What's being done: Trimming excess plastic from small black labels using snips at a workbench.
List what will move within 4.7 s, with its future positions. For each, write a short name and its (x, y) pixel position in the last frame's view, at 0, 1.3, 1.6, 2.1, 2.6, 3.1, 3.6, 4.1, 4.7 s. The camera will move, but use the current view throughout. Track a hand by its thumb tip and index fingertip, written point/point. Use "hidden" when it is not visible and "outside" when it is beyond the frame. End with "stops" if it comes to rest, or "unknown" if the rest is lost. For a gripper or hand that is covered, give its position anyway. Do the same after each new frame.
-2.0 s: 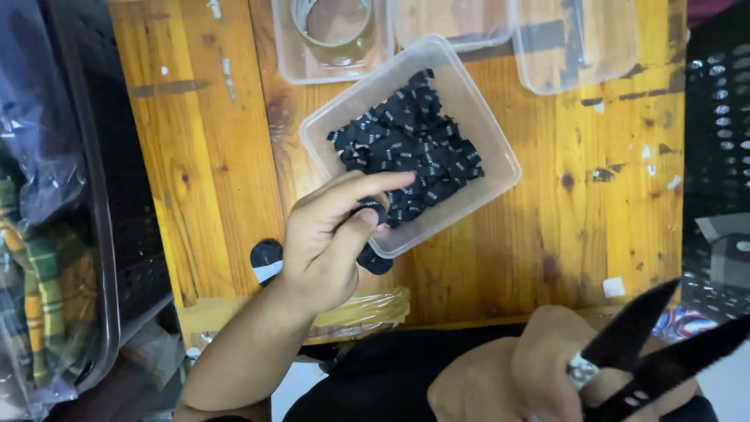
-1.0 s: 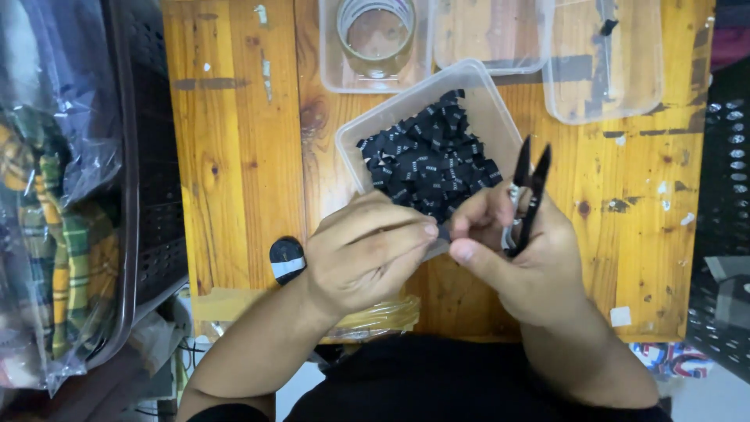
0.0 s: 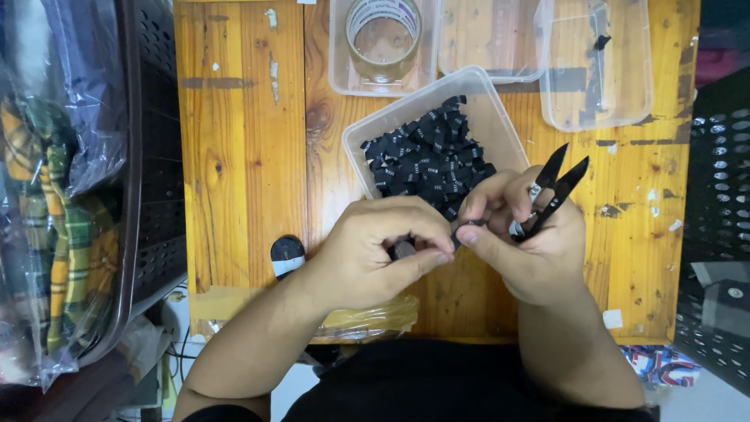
black thread snips: (543, 202) (476, 234) (480, 231) (481, 230) (476, 231) (473, 231) (469, 233) (487, 225) (495, 227)
roll of black label ribbon: (410, 246) (410, 231) (411, 230) (413, 228) (412, 230) (411, 232) (413, 237) (403, 222) (409, 228)
left hand: (451, 251)/(450, 253) (435, 238)/(447, 216) (439, 238)/(448, 207) (439, 238)/(447, 178) (440, 239)/(449, 205) (439, 238)/(448, 201) (440, 244)/(453, 207) (430, 224)/(447, 179) (445, 236)/(443, 168)
right hand: (463, 232)/(516, 222) (486, 236)/(463, 240) (492, 230)/(468, 242) (492, 231)/(467, 238) (486, 232)/(465, 242) (484, 231)/(463, 241) (478, 235)/(458, 238) (501, 229)/(481, 231) (465, 240)/(464, 218)

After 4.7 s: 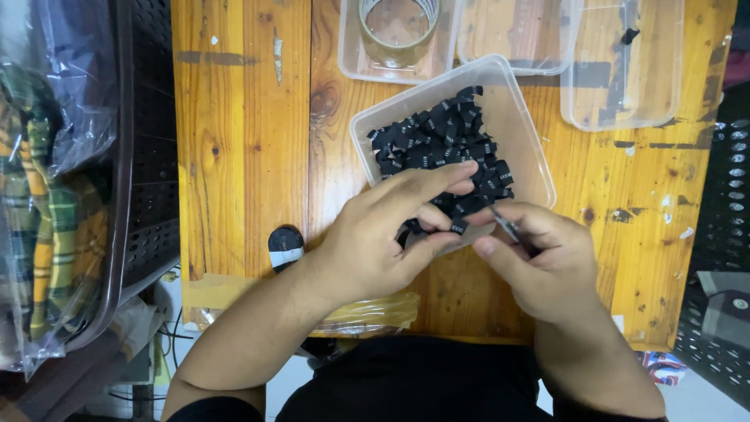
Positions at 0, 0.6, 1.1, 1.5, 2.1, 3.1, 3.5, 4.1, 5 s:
black thread snips: (510, 230) (530, 217) (503, 230) (496, 233) (490, 235) (496, 233) (519, 231) (543, 215) (497, 233)
roll of black label ribbon: (422, 230) (436, 255) (421, 221) (421, 231) (421, 234) (421, 229) (422, 235) (438, 251) (422, 232)
left hand: (459, 239)/(464, 167) (465, 269)/(488, 249) (446, 227)/(463, 204) (452, 241)/(468, 209) (454, 245)/(470, 214) (454, 240)/(470, 189) (466, 244)/(470, 178) (472, 276)/(482, 231) (457, 241)/(468, 204)
right hand: (476, 242)/(476, 218) (498, 221)/(490, 224) (521, 232)/(494, 244) (508, 236)/(484, 240) (501, 238)/(477, 244) (511, 235)/(487, 243) (487, 240)/(482, 216) (510, 221)/(508, 220) (511, 232)/(483, 241)

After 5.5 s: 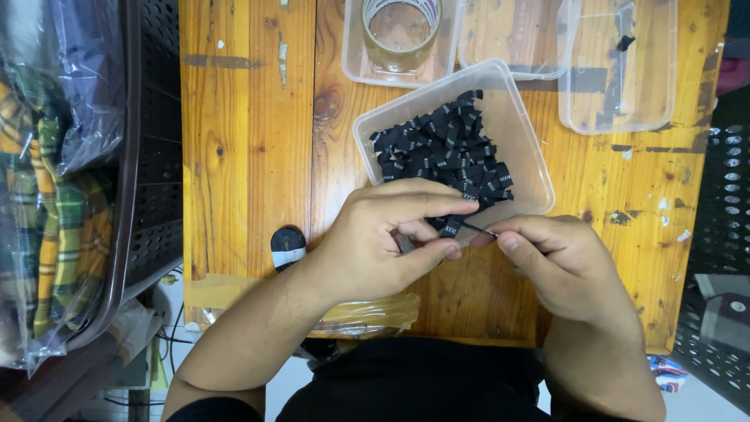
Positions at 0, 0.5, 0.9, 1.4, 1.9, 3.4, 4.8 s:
black thread snips: (491, 234) (489, 235) (487, 235) (483, 237) (527, 228) (556, 212) (499, 237)
roll of black label ribbon: (425, 236) (426, 236) (426, 236) (427, 242) (417, 229) (442, 250) (424, 232)
left hand: (460, 243)/(473, 207) (457, 244)/(474, 206) (458, 245)/(473, 209) (462, 250)/(478, 211) (454, 232)/(468, 184) (472, 268)/(487, 207) (454, 242)/(470, 204)
right hand: (503, 237)/(476, 242) (501, 236)/(473, 245) (501, 236)/(474, 245) (493, 240)/(470, 244) (504, 234)/(496, 219) (520, 211)/(518, 216) (510, 241)/(492, 237)

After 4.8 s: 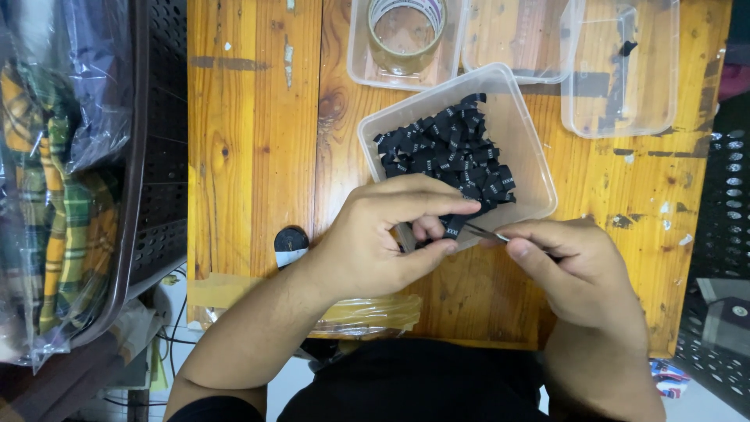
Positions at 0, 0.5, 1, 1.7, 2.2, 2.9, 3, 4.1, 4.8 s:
black thread snips: (502, 239) (496, 242) (493, 242) (521, 230) (499, 233) (533, 215) (540, 208) (500, 236) (492, 237)
roll of black label ribbon: (428, 233) (430, 238) (428, 243) (428, 233) (431, 239) (436, 248) (433, 241) stops
left hand: (458, 244)/(474, 206) (460, 250)/(480, 213) (461, 256)/(484, 220) (463, 249)/(473, 186) (468, 253)/(476, 169) (468, 266)/(493, 229) (466, 253)/(485, 217) (465, 249)/(479, 211) (466, 255)/(483, 221)
right hand: (513, 244)/(495, 239) (506, 244)/(486, 245) (503, 246)/(482, 245) (499, 237)/(492, 221) (474, 238)/(474, 233) (521, 229)/(506, 196) (551, 228)/(523, 199) (507, 239)/(483, 236) (500, 241)/(479, 238)

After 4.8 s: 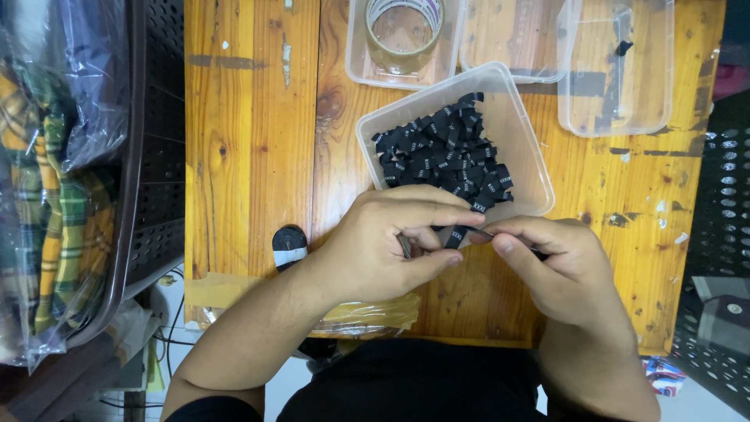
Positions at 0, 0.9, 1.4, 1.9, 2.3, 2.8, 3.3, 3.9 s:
black thread snips: (490, 236) (507, 216) (509, 232) (533, 230) (515, 238) (495, 223) (521, 225) (526, 219)
roll of black label ribbon: (425, 241) (418, 225) (434, 238) (438, 233) (422, 224) (442, 248) (450, 245) (440, 233)
left hand: (464, 253)/(480, 219) (444, 219)/(454, 164) (466, 246)/(477, 172) (461, 242)/(475, 189) (456, 222)/(448, 174) (471, 262)/(449, 242) (470, 268)/(464, 226) (467, 240)/(482, 221)
right hand: (497, 239)/(477, 237) (521, 225)/(491, 222) (480, 242)/(482, 221) (504, 238)/(496, 230) (496, 243)/(480, 236) (477, 235)/(493, 255) (487, 239)/(485, 236) (553, 230)/(512, 206)

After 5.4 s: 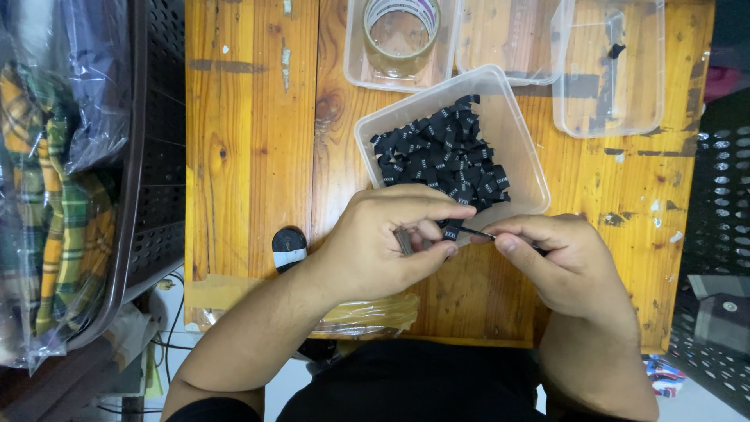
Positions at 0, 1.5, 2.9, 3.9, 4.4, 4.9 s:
black thread snips: (490, 237) (480, 236) (515, 216) (512, 220) (498, 219) (498, 234)
roll of black label ribbon: (422, 238) (426, 239) (432, 229) (419, 220) (418, 220) (421, 231)
left hand: (453, 244)/(470, 211) (455, 248)/(474, 209) (447, 231)/(451, 215) (441, 220)/(451, 191) (441, 217)/(449, 194) (445, 240)/(462, 208)
right hand: (500, 239)/(483, 237) (490, 240)/(471, 235) (528, 233)/(507, 206) (519, 234)/(508, 244) (517, 226)/(499, 241) (519, 238)/(532, 270)

